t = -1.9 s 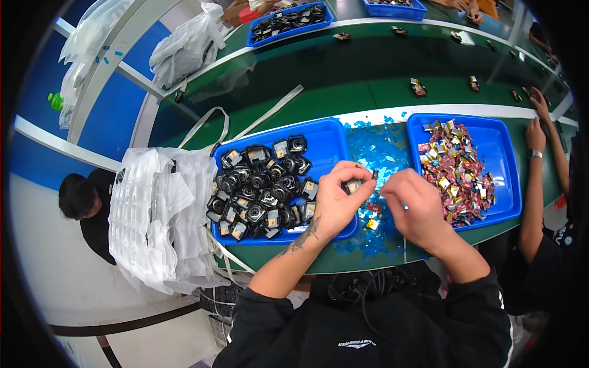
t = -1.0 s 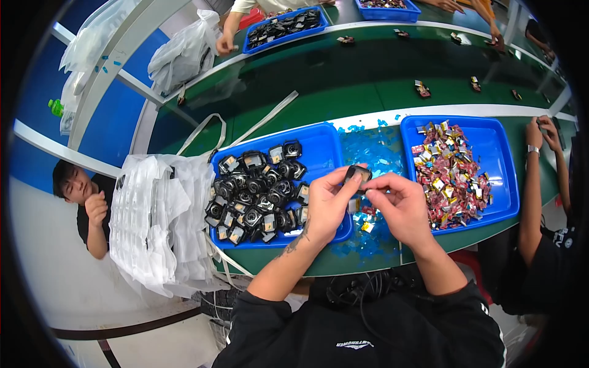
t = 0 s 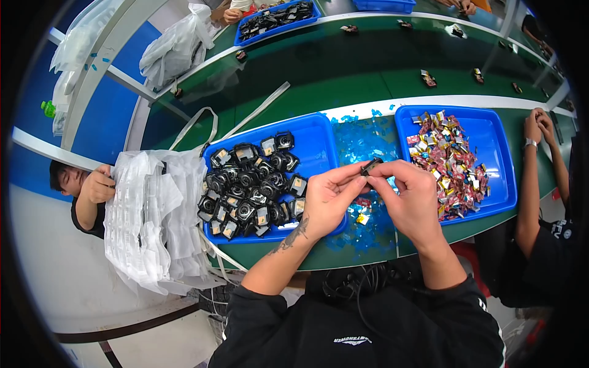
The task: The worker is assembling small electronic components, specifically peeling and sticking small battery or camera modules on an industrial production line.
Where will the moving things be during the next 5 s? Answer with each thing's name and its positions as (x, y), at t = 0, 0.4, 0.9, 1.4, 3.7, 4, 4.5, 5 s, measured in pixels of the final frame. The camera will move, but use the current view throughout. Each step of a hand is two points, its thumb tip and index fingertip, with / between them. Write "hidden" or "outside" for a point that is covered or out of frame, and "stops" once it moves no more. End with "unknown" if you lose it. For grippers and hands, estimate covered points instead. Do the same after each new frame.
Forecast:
black mini camera housing: (371, 169) (373, 171) (369, 172) (376, 186) (383, 78) (386, 90) stops
red circuit board with battery: (366, 191) (378, 196) (377, 193) (384, 200) (382, 86) (388, 92) stops
black mini camera housing: hidden hidden hidden hidden (300, 184) (300, 184) (304, 178) (341, 169)
red circuit board with battery: (363, 214) (363, 214) (363, 214) (363, 214) (363, 214) (363, 214) (362, 183) (367, 176)
left hand: (362, 181)/(367, 162) (359, 176)/(364, 158) (365, 193)/(376, 175) (372, 199)/(373, 191) (296, 188)/(292, 166) (299, 190)/(297, 173) (301, 174)/(291, 165) (340, 171)/(348, 151)
right hand: (376, 179)/(378, 173) (383, 179)/(394, 173) (386, 188)/(384, 180) (390, 188)/(392, 186) (388, 83)/(390, 72) (366, 157)/(364, 149) (370, 186)/(368, 176) (377, 177)/(377, 172)

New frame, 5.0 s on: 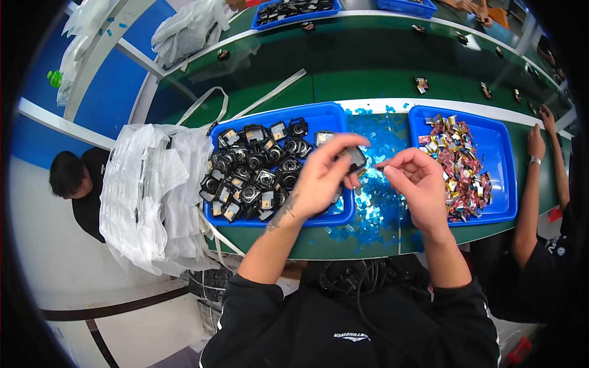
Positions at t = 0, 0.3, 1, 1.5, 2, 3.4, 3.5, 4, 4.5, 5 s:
black mini camera housing: (352, 159) (353, 158) (357, 158) (358, 156) (367, 152) (373, 156) (374, 158) (375, 176) stops
red circuit board with battery: (380, 168) (379, 174) (379, 173) (372, 184) (381, 173) (380, 181) (382, 179) (383, 191) (387, 176) (386, 170)
left hand: (352, 161)/(361, 142) (370, 184)/(371, 171) (371, 178)/(369, 170) (359, 171)/(361, 145) (361, 165)/(361, 136) (365, 169)/(371, 145) (363, 171)/(373, 153) (373, 192)/(382, 180) (377, 189)/(381, 155) (377, 190)/(381, 152)
right hand: (388, 171)/(388, 166) (385, 175)/(386, 171) (391, 157)/(390, 150) (389, 167)/(389, 163) (390, 167)/(386, 161) (392, 183)/(402, 172) (384, 191)/(389, 175) (396, 187)/(399, 182) (393, 183)/(401, 165) (391, 183)/(401, 164)

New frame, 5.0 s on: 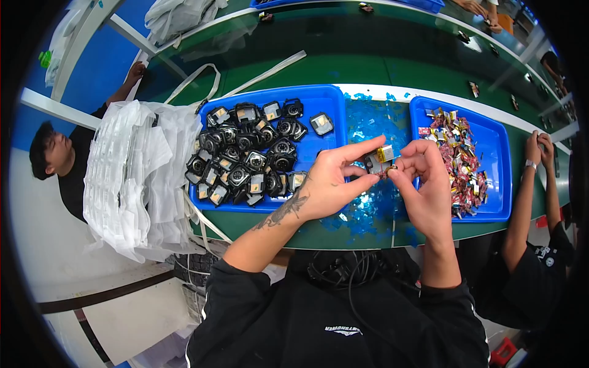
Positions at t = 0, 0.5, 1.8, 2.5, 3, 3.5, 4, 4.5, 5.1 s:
black mini camera housing: (377, 163) (375, 160) (367, 159) (371, 155) (379, 59) (399, 63) (434, 71) stops
red circuit board with battery: (387, 159) (388, 155) (385, 154) (379, 159) (399, 128) (417, 97) (432, 68) stops
black mini camera housing: (321, 123) (321, 123) (321, 123) hidden hidden hidden (325, 129) (337, 139) (341, 139)
red circuit board with battery: hidden hidden hidden hidden hidden hidden hidden (452, 151) (438, 135)
left hand: (375, 180)/(381, 140) (379, 178)/(383, 136) (377, 172)/(383, 139) (351, 141)/(350, 104) (320, 142)/(321, 130) (366, 140)/(367, 126) (322, 121)/(324, 104) (338, 138)/(347, 127) (348, 146)/(354, 125)
right hand: (390, 173)/(402, 154) (392, 169)/(407, 161) (386, 167)/(397, 149) (387, 156)/(393, 129) (385, 62)/(392, 56) (423, 142)/(420, 134) (444, 117)/(445, 116) (459, 152)/(457, 148) (450, 141)/(449, 134)

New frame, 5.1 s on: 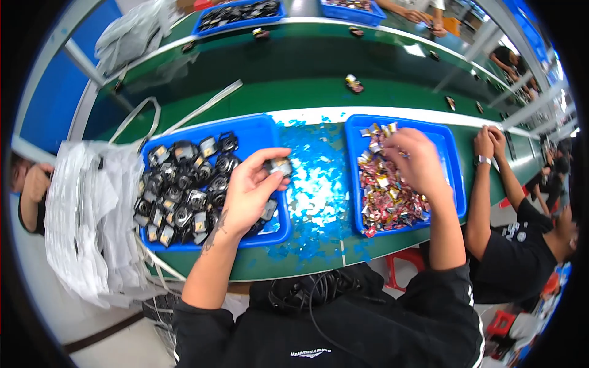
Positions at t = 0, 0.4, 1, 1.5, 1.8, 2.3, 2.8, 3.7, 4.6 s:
black mini camera housing: (279, 167) (290, 167) (295, 178) (305, 194) (312, 169) (320, 170) (325, 175) (320, 183) (323, 186)
red circuit board with battery: (379, 150) (387, 160) (314, 184) (324, 196) (337, 190) (327, 189) (326, 197) (333, 205) (332, 190)
left hand: (285, 174)/(290, 152) (299, 179)/(307, 164) (311, 196)/(310, 189) (318, 196)/(323, 192) (304, 183)/(303, 150) (310, 191)/(314, 159) (313, 195)/(318, 162) (313, 205)/(321, 190) (317, 200)/(326, 173)
right hand: (392, 154)/(391, 147) (388, 159)/(394, 158) (315, 187)/(321, 182) (328, 187)/(324, 176) (332, 184)/(332, 176) (319, 182)/(320, 175) (323, 181)/(334, 178) (339, 196)/(338, 193) (329, 196)/(340, 176)

